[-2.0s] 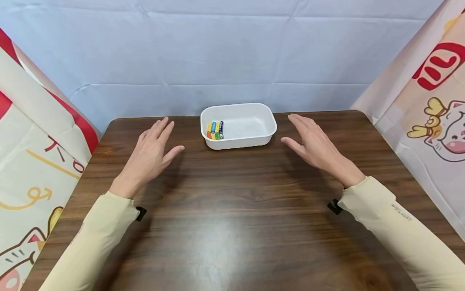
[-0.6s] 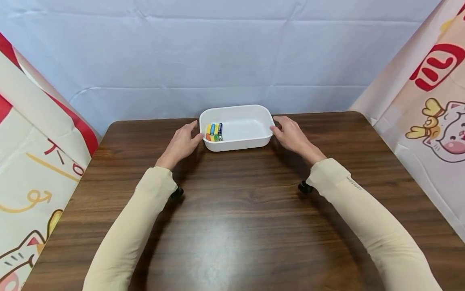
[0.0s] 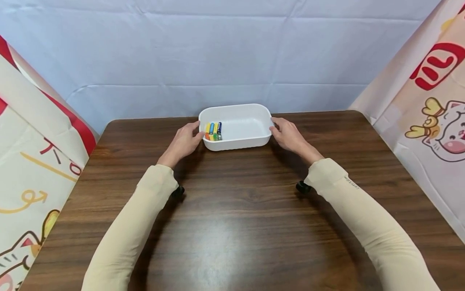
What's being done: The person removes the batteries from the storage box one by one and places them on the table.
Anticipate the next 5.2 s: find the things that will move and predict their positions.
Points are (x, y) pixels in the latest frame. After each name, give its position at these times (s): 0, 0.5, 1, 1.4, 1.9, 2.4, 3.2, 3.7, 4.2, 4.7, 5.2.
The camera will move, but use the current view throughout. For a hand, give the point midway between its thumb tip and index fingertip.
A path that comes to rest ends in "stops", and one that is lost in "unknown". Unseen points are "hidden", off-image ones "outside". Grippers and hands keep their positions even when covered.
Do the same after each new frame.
white plastic storage box: (235, 127) (235, 128) (233, 134) (229, 141) (224, 151) (219, 161) (213, 173) (211, 178) stops
left hand: (207, 127) (207, 128) (203, 134) (198, 142) (191, 153) (184, 164) (176, 179) (174, 184) stops
right hand: (276, 122) (276, 125) (274, 131) (270, 139) (267, 151) (263, 162) (259, 175) (258, 180) (257, 183) (246, 180) (217, 183)

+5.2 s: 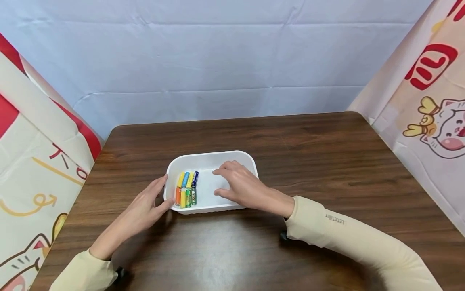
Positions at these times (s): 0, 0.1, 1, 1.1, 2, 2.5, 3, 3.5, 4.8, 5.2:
dark green and black battery: (193, 196) (193, 196) (193, 196) (193, 196) (194, 196) (194, 195) (195, 195) (196, 193) (270, 164) (269, 169)
right hand: (219, 183) (214, 185) (201, 195) (200, 195) (199, 197) (200, 196) (200, 197) (203, 198) (276, 165) (275, 170)

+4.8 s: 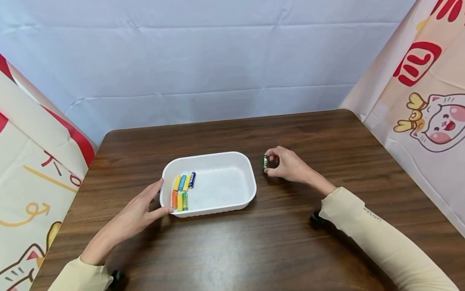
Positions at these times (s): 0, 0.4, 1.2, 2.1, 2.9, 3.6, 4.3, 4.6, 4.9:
right hand: (272, 164) (271, 169) (270, 167) (219, 164) (201, 178) (198, 181) (198, 181) (200, 180) (201, 174)

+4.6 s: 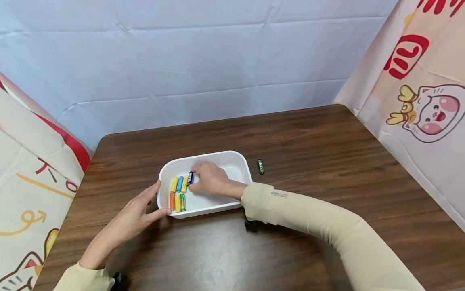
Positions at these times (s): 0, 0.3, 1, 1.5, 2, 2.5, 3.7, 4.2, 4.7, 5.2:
dark blue battery: (190, 178) (191, 172) (236, 135) (264, 145) (268, 158) (267, 164) stops
right hand: (197, 180) (197, 175) (241, 140) (269, 149) (274, 160) (273, 166) (274, 165) (259, 152) (219, 156) (193, 172)

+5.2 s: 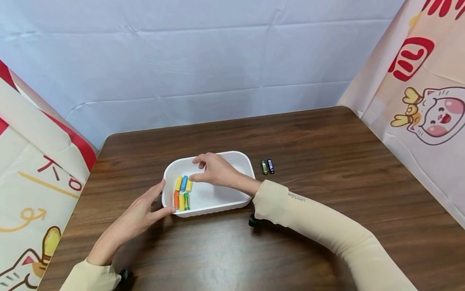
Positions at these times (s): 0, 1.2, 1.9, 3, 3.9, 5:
yellow battery: (190, 185) (190, 185) (189, 182) (188, 184) (189, 174) (275, 154)
right hand: (197, 172) (196, 184) (195, 183) (196, 184) (197, 181) (280, 155)

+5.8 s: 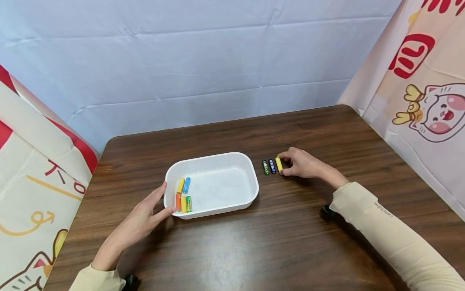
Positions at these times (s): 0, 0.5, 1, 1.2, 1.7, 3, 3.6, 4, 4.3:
right hand: (284, 165) (284, 165) (285, 165) (285, 165) (272, 153) (193, 199) (193, 203) (194, 206) (197, 207)

